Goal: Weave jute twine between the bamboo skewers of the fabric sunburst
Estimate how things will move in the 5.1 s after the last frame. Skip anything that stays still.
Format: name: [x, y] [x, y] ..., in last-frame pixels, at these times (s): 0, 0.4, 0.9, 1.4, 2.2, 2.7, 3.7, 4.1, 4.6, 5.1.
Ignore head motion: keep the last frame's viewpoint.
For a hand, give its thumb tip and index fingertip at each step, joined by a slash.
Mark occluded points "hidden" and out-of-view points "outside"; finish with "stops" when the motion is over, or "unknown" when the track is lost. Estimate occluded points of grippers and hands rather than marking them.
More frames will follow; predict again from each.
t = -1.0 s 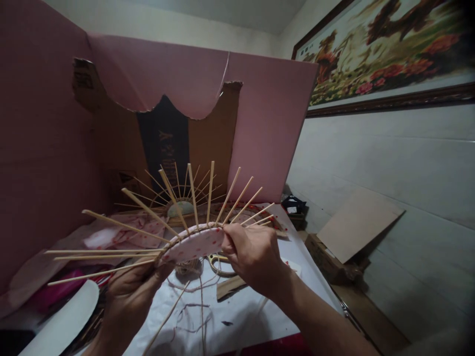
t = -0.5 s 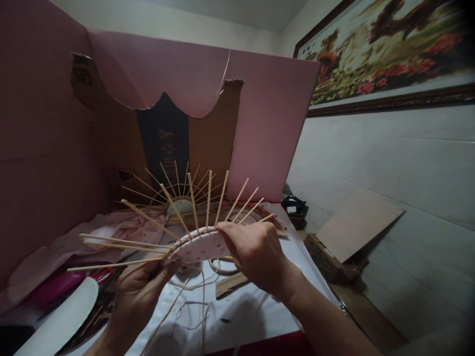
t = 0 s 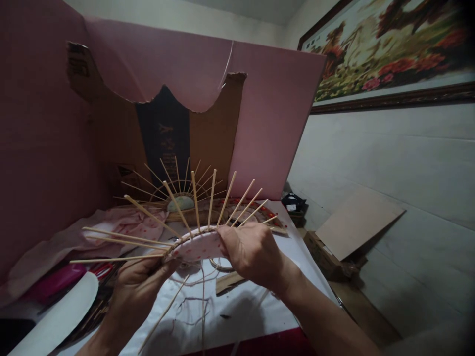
pink polka-dot fabric sunburst with bamboo skewers: [199, 245] [198, 245] [202, 251] [199, 256] [181, 219] [189, 226] [207, 234] [210, 233] [216, 224] [230, 210]
strand of jute twine: [203, 287] [203, 288] [204, 291] [203, 293] [172, 257] [191, 268] [185, 277] [186, 272] [195, 259] [188, 231]
left hand: [180, 259]/[179, 265] [180, 258]/[180, 265] [185, 263]/[187, 268] [186, 262]/[187, 271] [159, 242]/[144, 261] [171, 252]/[155, 269] [181, 262]/[183, 266] [177, 268]/[183, 265] [177, 261]/[185, 261] [171, 256]/[180, 264]
right hand: [225, 238]/[218, 241] [224, 237]/[217, 235] [220, 241]/[213, 236] [212, 253]/[215, 260] [186, 259]/[205, 271] [187, 258]/[186, 250] [202, 242]/[191, 267] [205, 244]/[195, 272] [213, 233]/[207, 254] [233, 214]/[222, 223]

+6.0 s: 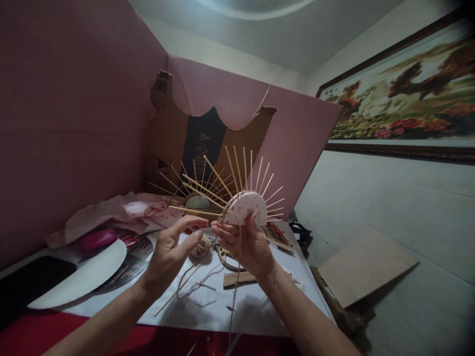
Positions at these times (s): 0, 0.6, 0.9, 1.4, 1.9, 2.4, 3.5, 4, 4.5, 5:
pink polka-dot fabric sunburst with bamboo skewers: [246, 210] [231, 219] [232, 222] [232, 222] [233, 221] [236, 227] [239, 229] [251, 214] [273, 200] [276, 197]
strand of jute twine: [239, 237] [226, 233] [229, 234] [229, 235] [228, 235] [226, 240] [223, 242] [232, 237] [260, 227] [252, 234]
left hand: [204, 230]/[209, 223] [206, 235]/[209, 235] [205, 237]/[210, 236] [207, 241]/[211, 241] [205, 240]/[211, 237] [208, 244]/[213, 244] [207, 250]/[214, 245] [216, 266]/[231, 250] [233, 255]/[247, 248] [252, 267]/[260, 263]
right hand: [252, 209]/[220, 221] [240, 215]/[219, 227] [237, 219]/[225, 223] [239, 222]/[224, 225] [239, 217]/[225, 224] [237, 228]/[225, 229] [241, 228]/[219, 233] [255, 215]/[234, 218] [281, 203]/[257, 205] [281, 200]/[257, 206]

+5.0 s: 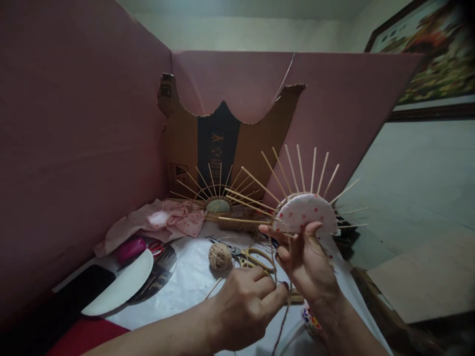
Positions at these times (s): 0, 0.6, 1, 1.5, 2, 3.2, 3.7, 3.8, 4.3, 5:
pink polka-dot fabric sunburst with bamboo skewers: [306, 214] [355, 201] [391, 197] [412, 195] [413, 195] [436, 195] [451, 200] [450, 201] [441, 199] [368, 199]
strand of jute twine: [275, 259] [324, 238] [349, 226] [361, 224] [361, 225] [380, 224] [395, 229] [395, 228] [383, 226] [323, 229]
left hand: [276, 300]/[287, 296] [235, 225]/[237, 223] [263, 236]/[266, 238] [270, 233]/[268, 228] [288, 223]/[286, 224] unknown
right hand: [313, 216]/[281, 226] [380, 203]/[327, 208] [415, 201]/[353, 194] [449, 203]/[365, 183] [441, 199]/[367, 187] [461, 202]/[373, 183] outside/[400, 189] outside/[400, 191] [471, 204]/[388, 190] [378, 207]/[331, 200]

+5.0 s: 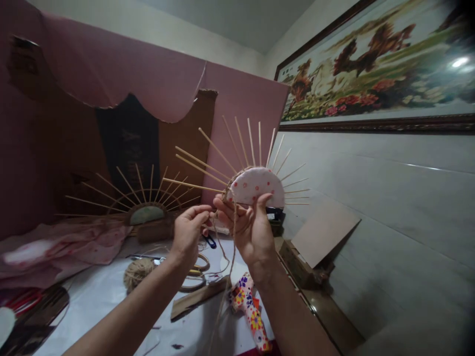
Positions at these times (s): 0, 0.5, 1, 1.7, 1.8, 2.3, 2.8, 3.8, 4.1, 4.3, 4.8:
pink polka-dot fabric sunburst with bamboo skewers: [256, 188] [214, 211] [204, 227] [202, 229] [202, 229] [202, 229] [208, 223] [204, 221] [202, 222] [192, 230] [195, 227]
strand of jute twine: [234, 220] [196, 243] [184, 266] [184, 257] [183, 257] [184, 257] [190, 270] [194, 248] [193, 249] [186, 257] [186, 263]
left hand: [211, 212]/[210, 209] [180, 236]/[184, 238] [176, 251]/[175, 245] [167, 255]/[170, 249] [167, 256]/[170, 250] [165, 257]/[170, 252] [149, 253]/[156, 255] [184, 274]/[184, 276] [146, 254]/[145, 255] [126, 249]/[120, 249] [155, 263]/[152, 251]
right hand: [264, 194]/[232, 193] [222, 213]/[193, 219] [205, 221]/[190, 229] [197, 230]/[193, 232] [196, 228]/[191, 233] [197, 228]/[191, 233] [193, 228]/[196, 229] [203, 220]/[197, 226] [202, 220]/[194, 228] [192, 226]/[185, 237] [194, 225]/[185, 233]

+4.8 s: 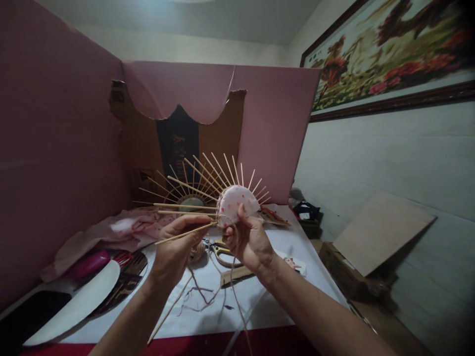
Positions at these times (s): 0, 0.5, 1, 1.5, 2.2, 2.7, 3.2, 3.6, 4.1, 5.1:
pink polka-dot fabric sunburst with bamboo skewers: [237, 205] [236, 204] [236, 209] [233, 214] [237, 217] [240, 221] [242, 217] [240, 215] [246, 216] [248, 215]
left hand: [211, 227]/[207, 219] [212, 229]/[209, 223] [214, 230]/[213, 223] [218, 232]/[215, 227] [216, 230]/[215, 228] [220, 235]/[222, 228] [220, 235]/[221, 232] [218, 237]/[222, 235] [218, 235]/[221, 232] [219, 234]/[219, 238]
right hand: [236, 203]/[229, 209] [234, 204]/[223, 210] [230, 212]/[229, 213] [230, 213]/[227, 216] [231, 209]/[219, 219] [227, 217]/[225, 220] [223, 217]/[220, 217] [230, 217]/[217, 215] [231, 214]/[222, 213] [233, 208]/[226, 213]

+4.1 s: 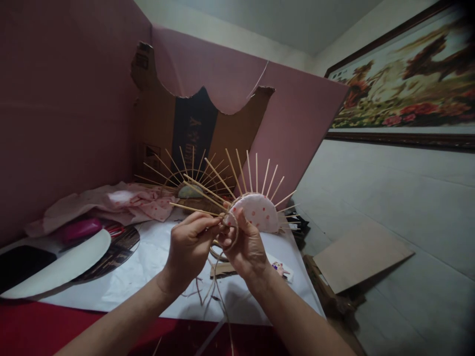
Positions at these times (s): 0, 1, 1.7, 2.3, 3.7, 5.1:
left hand: [222, 225]/[226, 223] [221, 225]/[221, 229] [197, 207]/[194, 210] [204, 228]/[195, 236] [216, 227]/[216, 235] [180, 187]/[165, 200]

